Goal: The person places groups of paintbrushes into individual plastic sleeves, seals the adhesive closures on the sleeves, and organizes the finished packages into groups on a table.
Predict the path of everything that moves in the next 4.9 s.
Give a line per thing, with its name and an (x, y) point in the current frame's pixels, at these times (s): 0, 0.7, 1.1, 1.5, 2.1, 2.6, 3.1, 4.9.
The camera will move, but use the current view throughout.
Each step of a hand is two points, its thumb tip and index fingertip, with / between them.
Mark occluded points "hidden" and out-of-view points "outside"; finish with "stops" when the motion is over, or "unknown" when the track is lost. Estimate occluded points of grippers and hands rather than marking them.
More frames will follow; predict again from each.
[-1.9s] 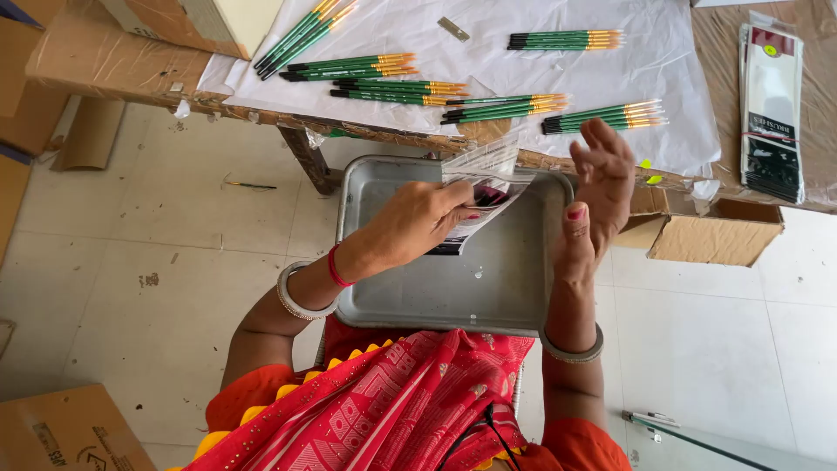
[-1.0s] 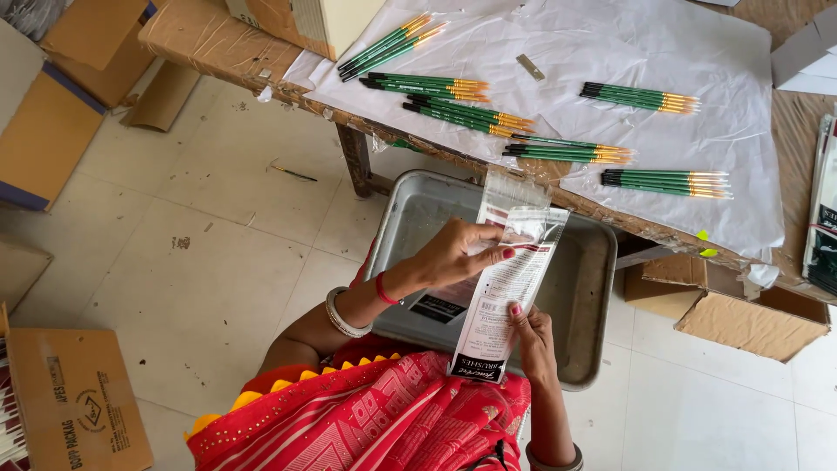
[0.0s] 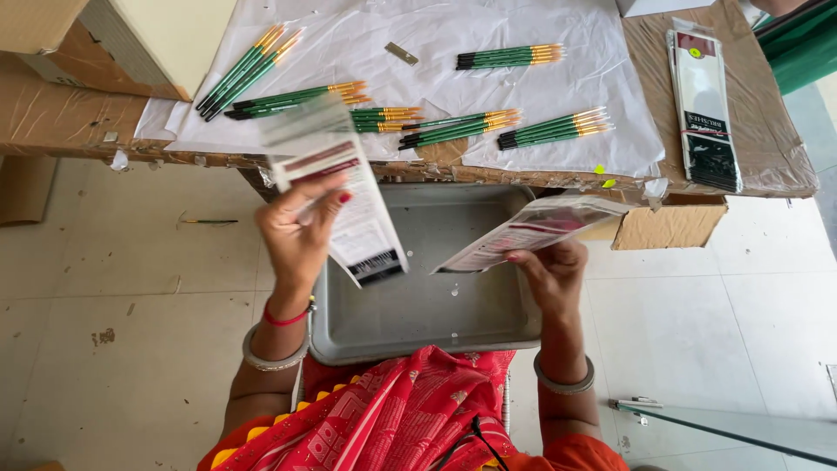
bunch of green paintbrushes: (553, 130) (553, 130) (553, 130) (553, 130) (650, 105) (551, 173) (513, 106) hidden
printed plastic brush sleeve: (526, 233) (442, 286) stops
printed plastic brush sleeve: (337, 196) (437, 225) (406, 238) (408, 250) (408, 225) (438, 196) (437, 180) (415, 173)
left hand: (344, 193)/(340, 178) (439, 242)/(439, 209) (416, 264)/(416, 251) (407, 251)/(406, 239) (414, 235)/(412, 217) (436, 222)/(453, 204) (435, 210)/(442, 193) (401, 174)/(402, 150)
right hand: (506, 254)/(512, 233) (466, 205)/(456, 212) (451, 256)/(437, 223) (552, 146)/(549, 109) (662, 92)/(645, 116) (516, 163)/(499, 189) (460, 129)/(472, 153) (506, 289)/(499, 261)

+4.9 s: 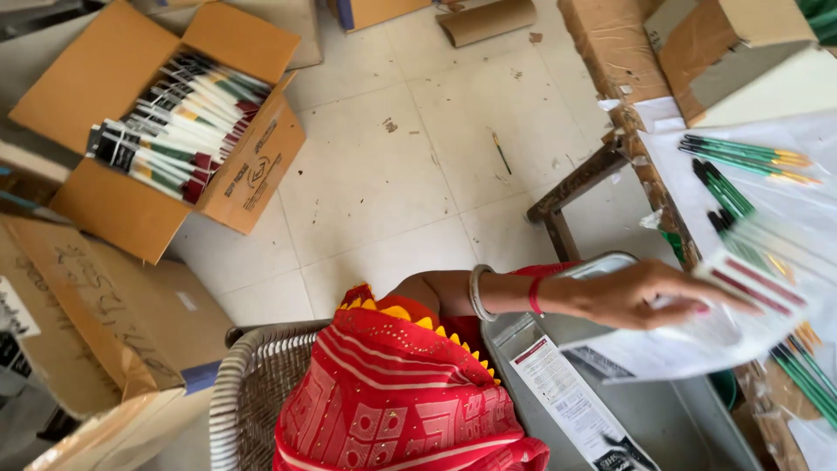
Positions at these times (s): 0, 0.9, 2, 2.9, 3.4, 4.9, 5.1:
bunch of green paintbrushes: (807, 375) (807, 375) (788, 339) outside (818, 418) hidden hidden
printed plastic brush sleeve: (693, 321) hidden (561, 398) (561, 398) (561, 398) hidden hidden
printed plastic brush sleeve: hidden (618, 389) (610, 325) (716, 365) (744, 374) (593, 419) (593, 419)
printed plastic brush sleeve: hidden hidden hidden hidden hidden (592, 326) (563, 336)
left hand: (701, 317)/(741, 311) (628, 409)/(683, 379) (606, 310)/(610, 306) (677, 385)/(714, 387) (711, 387)/(723, 377) (625, 370)/(652, 351) (588, 374)/(596, 368)
right hand: (608, 463)/(631, 441) (705, 414)/(665, 414) (767, 346)/(785, 326) outside/(799, 451) (793, 372)/(783, 366) (654, 357)/(631, 362) (722, 333)/(697, 315)

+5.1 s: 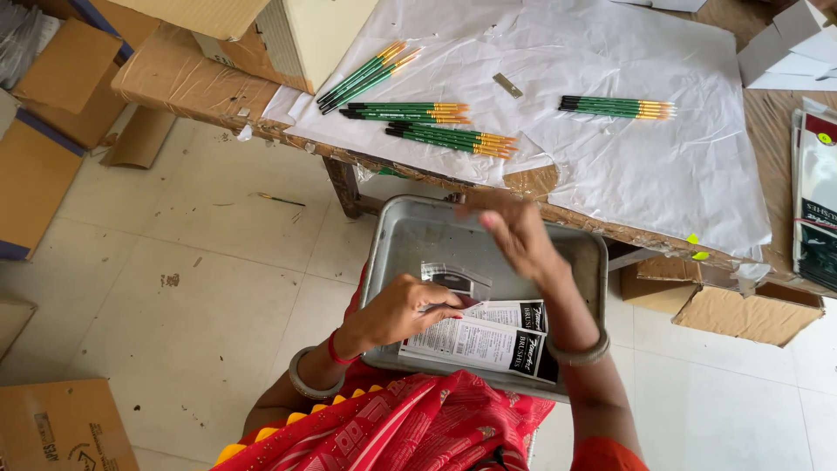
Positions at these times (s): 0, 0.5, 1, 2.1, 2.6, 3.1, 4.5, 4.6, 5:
bunch of green paintbrushes: (449, 139) (432, 141) (670, 138) (540, 203) hidden hidden hidden hidden hidden
bunch of green paintbrushes: (615, 107) (615, 107) (615, 107) (615, 107) (615, 107) (615, 107) outside (824, 425) outside
printed plastic brush sleeve: (452, 288) (463, 281) (450, 259) (489, 214) (505, 187) (492, 331) stops
left hand: (458, 318)/(459, 307) (469, 323)/(477, 308) (473, 321)/(478, 312) (513, 235)/(516, 194) (522, 248)/(525, 191) (424, 205)/(421, 181) (605, 215)/(613, 202) (681, 260)/(683, 262) (778, 300)/(821, 248)
right hand: (477, 214)/(463, 213) (435, 154)/(440, 131) (637, 130)/(628, 158) (510, 189)/(503, 143) (593, 275)/(636, 160) (504, 292)/(502, 266) (800, 331)/(745, 344) (781, 386)/(732, 389) (805, 434)/(769, 434)

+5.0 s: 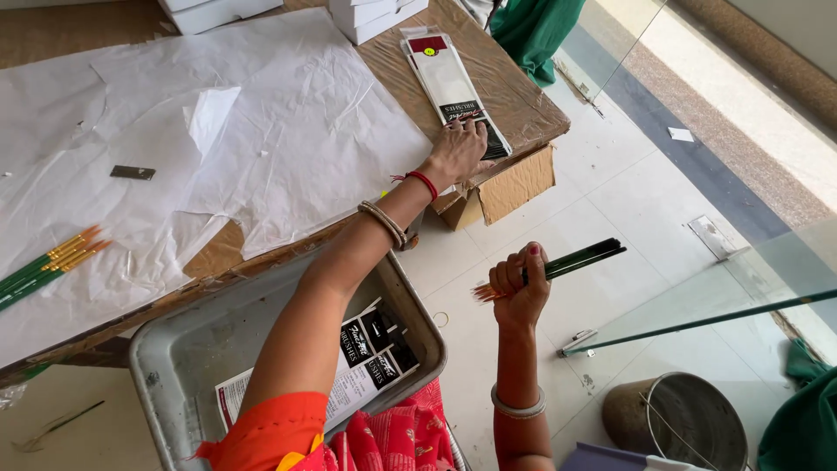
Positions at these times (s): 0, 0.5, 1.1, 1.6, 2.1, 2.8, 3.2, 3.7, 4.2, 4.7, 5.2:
bunch of green paintbrushes: (555, 268) (552, 177) (530, 126) (562, 139) (511, 130) (428, 222) (406, 278) (242, 374) (222, 319) (241, 396) (82, 456)
stack of plastic brush sleeves: (451, 92) (448, 78) (463, 95) (473, 106) (456, 87) hidden hidden (353, 165) stops
printed plastic brush sleeve: hidden hidden hidden hidden hidden (405, 145) (289, 319) (167, 405) (134, 445) (167, 425) (119, 467)
left hand: (489, 165)/(481, 115) (465, 112)/(457, 116) (481, 155)/(472, 124) (481, 126)/(480, 133) (487, 110)/(490, 111) (409, 91)/(380, 56) (265, 418)/(230, 334) (224, 365)/(189, 347) (229, 386)/(185, 356) (241, 395)/(239, 366) (225, 395)/(208, 395)
right hand: (537, 247)/(523, 264) (520, 162)/(514, 157) (523, 146)/(514, 143) (538, 153)/(533, 144) (499, 149)/(505, 153) (377, 257)/(368, 204) (406, 247)/(417, 243) (266, 384)/(303, 375) (228, 323)/(237, 317) (291, 314)/(273, 345) (122, 320)/(134, 343)

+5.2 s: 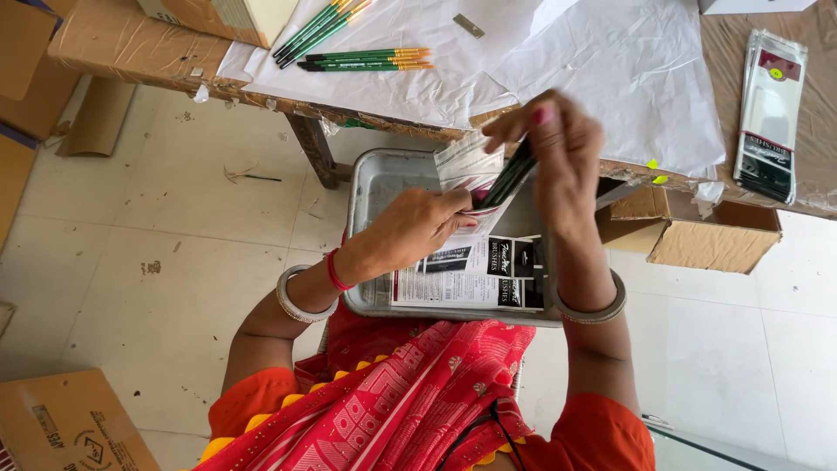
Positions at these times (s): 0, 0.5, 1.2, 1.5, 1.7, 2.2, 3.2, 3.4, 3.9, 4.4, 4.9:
bunch of green paintbrushes: (366, 60) (366, 60) (366, 60) (366, 60) (366, 60) (366, 60) (366, 74) (484, 40) (627, 155) (527, 110) hidden
printed plastic brush sleeve: (464, 203) (479, 186) (471, 285) stops
printed plastic brush sleeve: hidden hidden (395, 234) (432, 228) (423, 210) (426, 231) (422, 251) (421, 241) (474, 154) (470, 159) (486, 162)
left hand: (463, 219)/(457, 210) (473, 211)/(454, 202) (414, 157)/(418, 122) (452, 185)/(448, 146) (429, 178)/(419, 142) (436, 207)/(430, 171) (425, 252)/(429, 238) (425, 249)/(427, 233) (463, 200)/(482, 172) (470, 163)/(459, 157) (481, 167)/(476, 159)
right hand: (542, 112)/(514, 134) (464, 240)/(471, 213) (491, 246)/(487, 216) (460, 197)/(470, 149) (436, 215)/(439, 196) (448, 193)/(445, 170) (380, 78)/(377, 66) (443, 49)/(469, 40) (592, 137)/(556, 164) (558, 64)/(531, 97) (468, 209)/(471, 182)

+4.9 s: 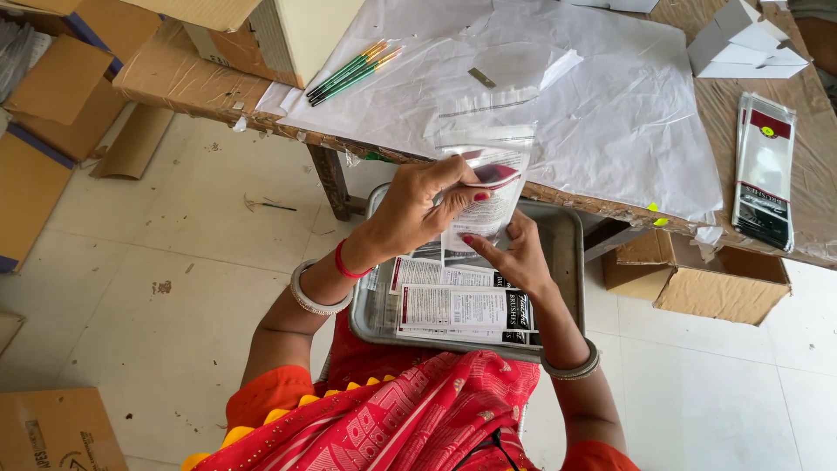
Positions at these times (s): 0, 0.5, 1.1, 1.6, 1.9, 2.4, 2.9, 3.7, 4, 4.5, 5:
bunch of green paintbrushes: (352, 72) (352, 72) (352, 72) (356, 74) (375, 84) (664, 170) (579, 157) (556, 198) (565, 168) hidden hidden
printed plastic brush sleeve: (484, 194) (498, 261) (463, 321) stops
printed plastic brush sleeve: hidden (421, 204) (427, 237) (406, 233) (399, 229) (457, 194) (481, 199) (501, 205) (505, 216) (520, 176) (518, 169)
left hand: (479, 198)/(475, 191) (428, 184)/(424, 127) (434, 276)/(434, 258) (425, 286)/(432, 276) (425, 281)/(429, 268) (475, 252)/(490, 224) (498, 236)/(494, 224) (519, 224)/(505, 210) (525, 223)/(515, 209) (529, 196)/(516, 188) (530, 185)/(513, 180)
right hand: (467, 241)/(472, 216) (511, 291)/(501, 281) (443, 225)/(451, 242) (372, 74)/(349, 68) (374, 86)/(368, 81) (643, 146)/(617, 198) (525, 161)/(530, 185) (554, 239)/(646, 182) (556, 211)/(535, 195) (579, 194)/(570, 139) (527, 211)/(550, 170)

